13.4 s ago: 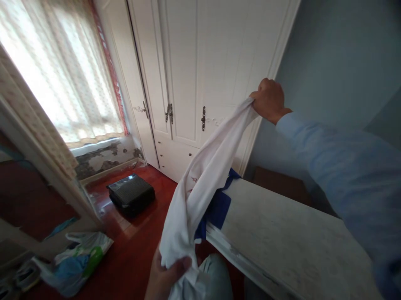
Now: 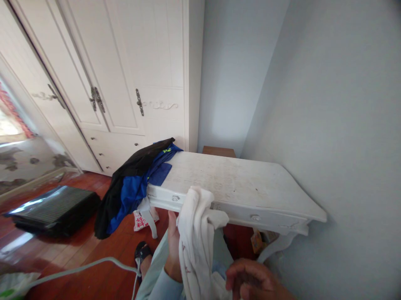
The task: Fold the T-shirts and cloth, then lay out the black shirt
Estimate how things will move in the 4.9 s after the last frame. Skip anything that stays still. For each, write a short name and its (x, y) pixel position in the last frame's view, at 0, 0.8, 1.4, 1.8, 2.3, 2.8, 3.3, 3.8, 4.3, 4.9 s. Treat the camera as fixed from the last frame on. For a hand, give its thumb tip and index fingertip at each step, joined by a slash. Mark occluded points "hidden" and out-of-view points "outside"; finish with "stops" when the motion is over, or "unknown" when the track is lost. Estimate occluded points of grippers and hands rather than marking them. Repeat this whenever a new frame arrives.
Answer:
white T-shirt with red leaf logo: (197, 242) (215, 222) (213, 229) (218, 248) (227, 248) (239, 229) (242, 234) (236, 202) (233, 209) (225, 205)
left hand: (176, 211)/(199, 208) (172, 196)/(177, 195) (140, 199)/(148, 184) (203, 221)/(217, 207) (233, 249)/(237, 225) (225, 237)/(224, 220) (175, 184)/(177, 190) (209, 132)/(203, 135) (202, 174)/(200, 166) (188, 163)/(188, 165)
right hand: (244, 293)/(228, 279) (272, 207)/(267, 204) (274, 200)/(276, 193) (227, 265)/(220, 215) (232, 226)/(233, 236) (276, 175)/(263, 171) (369, 136)/(355, 121) unknown

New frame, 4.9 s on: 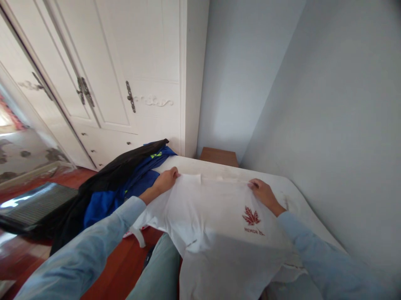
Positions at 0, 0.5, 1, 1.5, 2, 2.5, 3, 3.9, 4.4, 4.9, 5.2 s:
white T-shirt with red leaf logo: (219, 233) (217, 212) (219, 213) (218, 215) (216, 216) (219, 218) (217, 218) (216, 218) (215, 217) stops
left hand: (178, 174)/(178, 176) (190, 154)/(189, 154) (188, 159)/(183, 161) (179, 173)/(172, 170) (179, 184)/(177, 173) (175, 180)/(178, 171) (183, 184)/(186, 174) (177, 171)/(175, 173) (171, 168)/(170, 170) (165, 159)/(165, 161) (159, 148)/(160, 150)
right hand: (249, 183)/(247, 185) (245, 169)/(246, 171) (249, 172)/(250, 175) (275, 192)/(283, 198) (278, 197)/(279, 199) (295, 202)/(294, 199) (287, 209)/(279, 203) (260, 186)/(256, 182) (257, 183)/(255, 184) unknown

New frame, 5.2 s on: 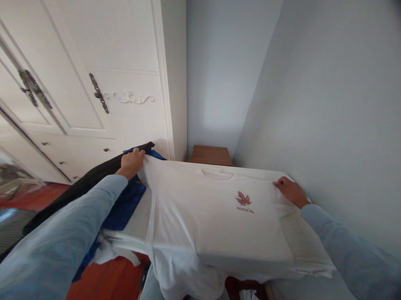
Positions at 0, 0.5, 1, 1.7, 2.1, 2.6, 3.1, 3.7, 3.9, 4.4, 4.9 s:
white T-shirt with red leaf logo: (216, 227) (214, 232) (213, 228) (212, 214) (213, 214) (213, 215) (214, 218) (214, 221) stops
left hand: (142, 156)/(143, 157) (191, 182)/(191, 173) (189, 181)/(187, 173) (194, 170)/(192, 164) (194, 170)/(192, 164) (174, 182)/(168, 177) (161, 197)/(164, 190) (165, 249)/(160, 238) (158, 247)/(157, 240) (155, 248)/(156, 245) (155, 247)/(157, 244)
right hand: (275, 182)/(278, 186) (241, 179)/(238, 176) (237, 171)/(237, 174) (236, 162)/(237, 166) (236, 162)/(237, 164) (268, 191)/(268, 188) (271, 215)/(273, 211) (292, 263)/(301, 268) (291, 270)/(297, 269) (299, 270)/(302, 275) (296, 268)/(297, 275)

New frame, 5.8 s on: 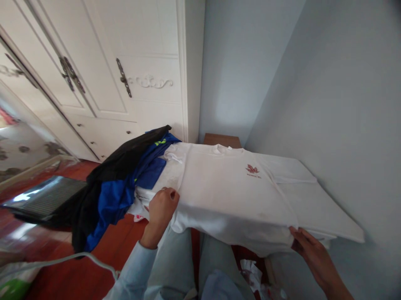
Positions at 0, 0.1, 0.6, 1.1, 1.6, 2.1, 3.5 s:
white T-shirt with red leaf logo: (226, 191) (226, 190) (225, 189) (226, 188) (227, 189) (218, 188) (215, 189)
left hand: (174, 192)/(175, 196) (170, 190)/(172, 194) (185, 187)/(184, 179) (197, 182)/(194, 173) (202, 165)/(199, 160) (189, 157)/(187, 152) (190, 158)/(186, 152)
right hand: (290, 228)/(288, 231) (290, 229)/(288, 230) (295, 224)/(299, 228) (263, 193)/(261, 185) (267, 181)/(265, 174) (220, 161)/(220, 154) (212, 151)/(212, 147)

